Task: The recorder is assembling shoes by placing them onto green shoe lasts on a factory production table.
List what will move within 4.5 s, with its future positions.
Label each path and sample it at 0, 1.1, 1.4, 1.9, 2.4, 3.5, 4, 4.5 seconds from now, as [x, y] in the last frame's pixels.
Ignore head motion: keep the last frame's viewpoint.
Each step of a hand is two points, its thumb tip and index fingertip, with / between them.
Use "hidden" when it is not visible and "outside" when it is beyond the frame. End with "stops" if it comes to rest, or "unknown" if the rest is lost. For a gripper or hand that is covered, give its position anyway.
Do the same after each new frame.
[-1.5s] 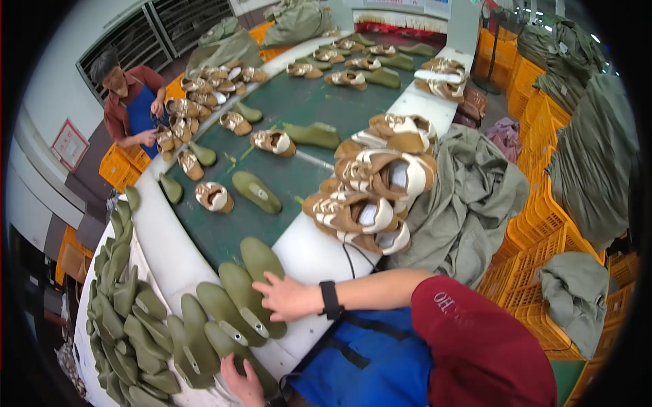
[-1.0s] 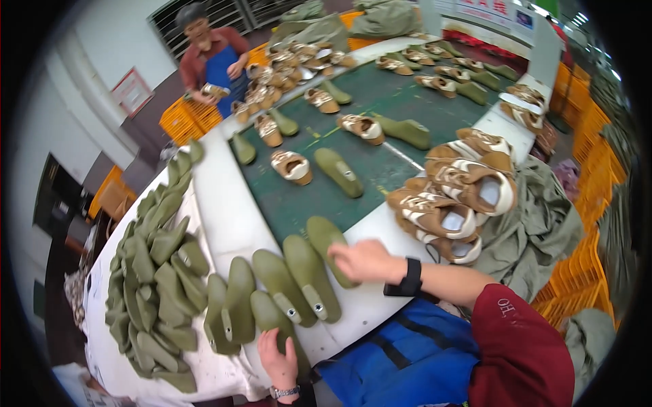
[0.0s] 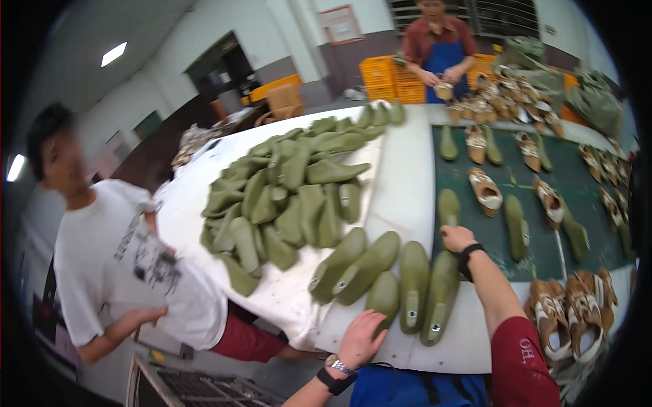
green shoe last: [440, 297] [443, 282] [449, 292] [456, 307] [458, 302] stops
green shoe last: [413, 286] [413, 271] [419, 282] [431, 289] stops
green shoe last: [381, 303] [381, 306] [386, 307] [397, 297] stops
green shoe last: [337, 265] [337, 265] [337, 265] [335, 262] [353, 278] [345, 284] stops
green shoe last: [349, 200] [349, 200] [349, 200] [349, 200] [349, 200] [382, 200] [419, 204] [419, 204]
green shoe last: [330, 216] [330, 216] [330, 216] [330, 216] [330, 216] [346, 210] [377, 202] [378, 197]
left hand: [385, 330]/[385, 316] [387, 318]/[372, 300] [392, 308]/[378, 295] [336, 265]/[317, 247] [353, 271]/[344, 263] [368, 215]/[355, 214] [401, 219]/[382, 223] [375, 209]/[359, 194]
right hand: [446, 237]/[442, 230] [401, 306]/[407, 279] [410, 320]/[417, 295] [415, 335]/[422, 307] [423, 330]/[429, 309] [418, 332]/[423, 314] stops

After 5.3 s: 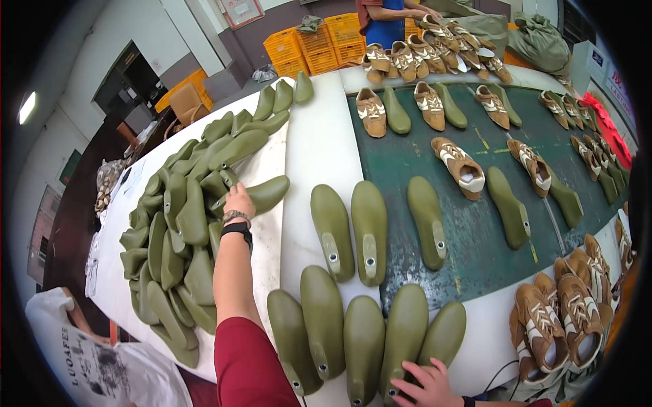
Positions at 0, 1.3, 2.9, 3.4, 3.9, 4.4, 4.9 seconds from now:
green shoe last: [369, 231] [369, 231] [369, 231] [369, 231] [406, 231] [274, 179] [271, 241]
green shoe last: [260, 196] [291, 206] [302, 221] stops
green shoe last: [222, 263] [222, 263] [264, 234] [272, 140] stops
left hand: [244, 202]/[239, 184] [312, 245]/[293, 203] [268, 266]/[245, 256] [340, 195]/[326, 165] [393, 251]/[394, 230] [249, 184]/[253, 176] [286, 261]/[278, 229]
right hand: [397, 396]/[397, 381] [389, 385]/[392, 369] [389, 382]/[391, 367] [386, 382]/[386, 368] [376, 380]/[379, 364] [379, 375]/[382, 361] [382, 376]/[385, 361]

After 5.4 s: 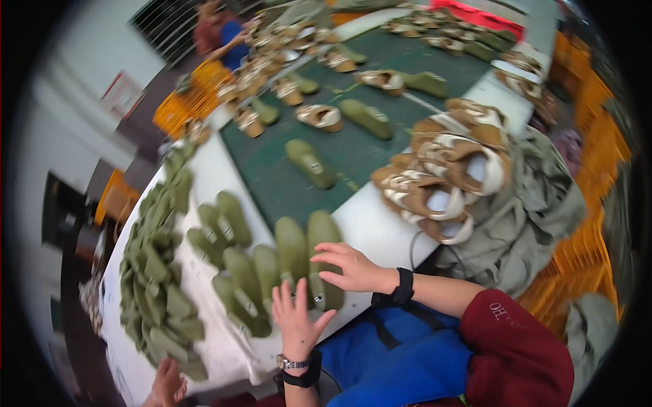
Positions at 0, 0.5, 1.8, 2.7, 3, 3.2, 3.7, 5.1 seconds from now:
brown and white sneaker: [420, 192] [418, 197] [315, 247] [281, 185] [285, 178] [292, 157] [303, 140] [303, 140]
left hand: [331, 313]/[301, 282] [338, 304]/[317, 270] [340, 270]/[315, 247] [306, 302]/[281, 287] [313, 310]/[284, 296] [316, 311]/[288, 299] [315, 307]/[291, 296] [324, 291]/[303, 277]
right hand: [324, 277]/[315, 261] [441, 222]/[441, 217] [444, 232]/[431, 218] [302, 222]/[303, 211] [279, 188]/[279, 183] [293, 170]/[285, 160] [295, 252]/[282, 241] [327, 291]/[312, 265]

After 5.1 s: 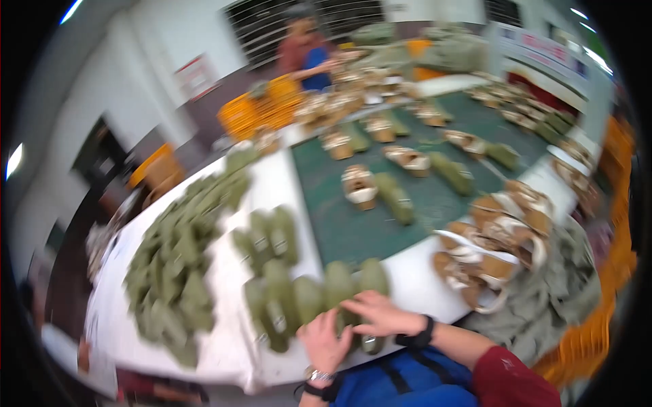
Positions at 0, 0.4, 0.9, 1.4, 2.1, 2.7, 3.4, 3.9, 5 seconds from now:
green shoe last: [373, 295] [373, 295] [373, 295] [373, 295] [365, 302] [332, 226] [348, 223] stops
brown and white sneaker: [477, 253] [477, 253] [477, 253] [477, 253] [477, 253] [477, 253] [458, 249] [404, 248] [355, 295]
left hand: [350, 329]/[334, 312] [343, 330]/[328, 313] [339, 330]/[324, 315] [341, 331]/[326, 315] [341, 332]/[326, 315] [338, 333]/[325, 316] [332, 333]/[320, 314] [334, 333]/[320, 314] [340, 328]/[327, 310]
right hand: [355, 329]/[347, 303] outside outside [495, 330]/[478, 321] [359, 353]/[360, 338] [340, 251]/[337, 251] [484, 280]/[478, 249] [447, 266]/[438, 254] [398, 304]/[369, 314]

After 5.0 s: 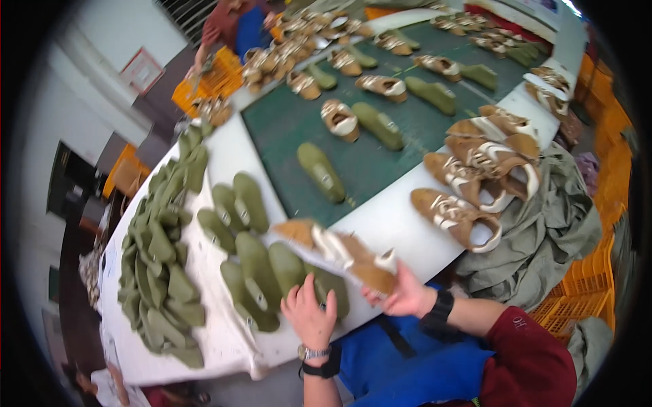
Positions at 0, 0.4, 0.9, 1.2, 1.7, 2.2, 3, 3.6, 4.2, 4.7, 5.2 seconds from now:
green shoe last: [321, 171] [321, 171] [321, 171] [321, 171] [321, 171] [321, 171] [321, 171] [321, 166] [327, 161] stops
brown and white sneaker: [338, 252] [298, 309] [290, 318] [291, 316] [315, 237] [288, 189] [276, 154] stops
bunch of brown and white sneakers: [212, 110] [212, 110] [212, 110] [212, 110] [212, 110] [212, 110] [212, 110] [201, 261] [204, 268] [208, 265] [229, 232]
left hand: [328, 294]/[310, 276] [295, 317]/[283, 299] [248, 331]/[254, 312] [260, 326]/[267, 314] [320, 306]/[284, 286] [329, 306]/[303, 295] [324, 322]/[295, 304] [180, 260]/[170, 268] [203, 288]/[185, 291] [213, 300]/[186, 293] [208, 353]/[164, 331]
right hand: [387, 255]/[357, 273] [350, 292]/[331, 312] [342, 314]/[324, 295] [356, 346]/[342, 327] [368, 281]/[368, 262] [291, 202]/[292, 190] [300, 196]/[291, 194] [336, 179]/[329, 172] [341, 176]/[334, 171] [342, 172]/[332, 167] [270, 168]/[261, 166]

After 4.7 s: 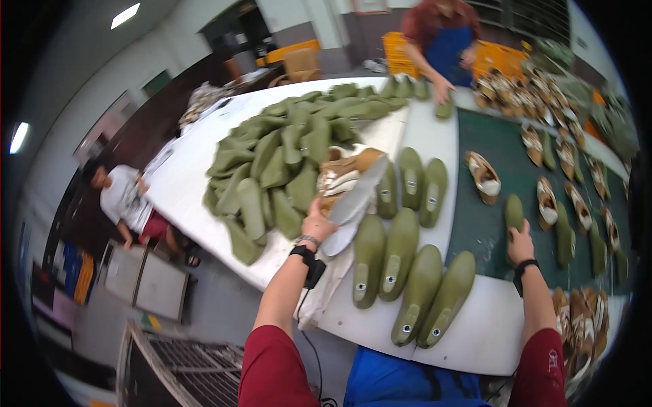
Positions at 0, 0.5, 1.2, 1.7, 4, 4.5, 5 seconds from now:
green shoe last: [514, 222] [529, 230] [564, 255] stops
bunch of brown and white sneakers: [348, 193] [408, 204] [489, 315] [474, 292] [451, 306] [449, 312] [448, 310]
pair of brown and white sneakers: hidden hidden hidden hidden [494, 269] [492, 269] [514, 240]
left hand: [336, 227]/[318, 199] [330, 286]/[328, 238] [502, 277]/[538, 276] [470, 265]/[495, 264] [449, 331]/[444, 298] [446, 337]/[439, 303] [442, 334]/[437, 303]
right hand: [514, 242]/[512, 231] [502, 196]/[490, 183] [534, 375]/[542, 351] [504, 359]/[514, 338] [501, 280]/[519, 246] [495, 287]/[511, 251] [522, 248]/[525, 236]

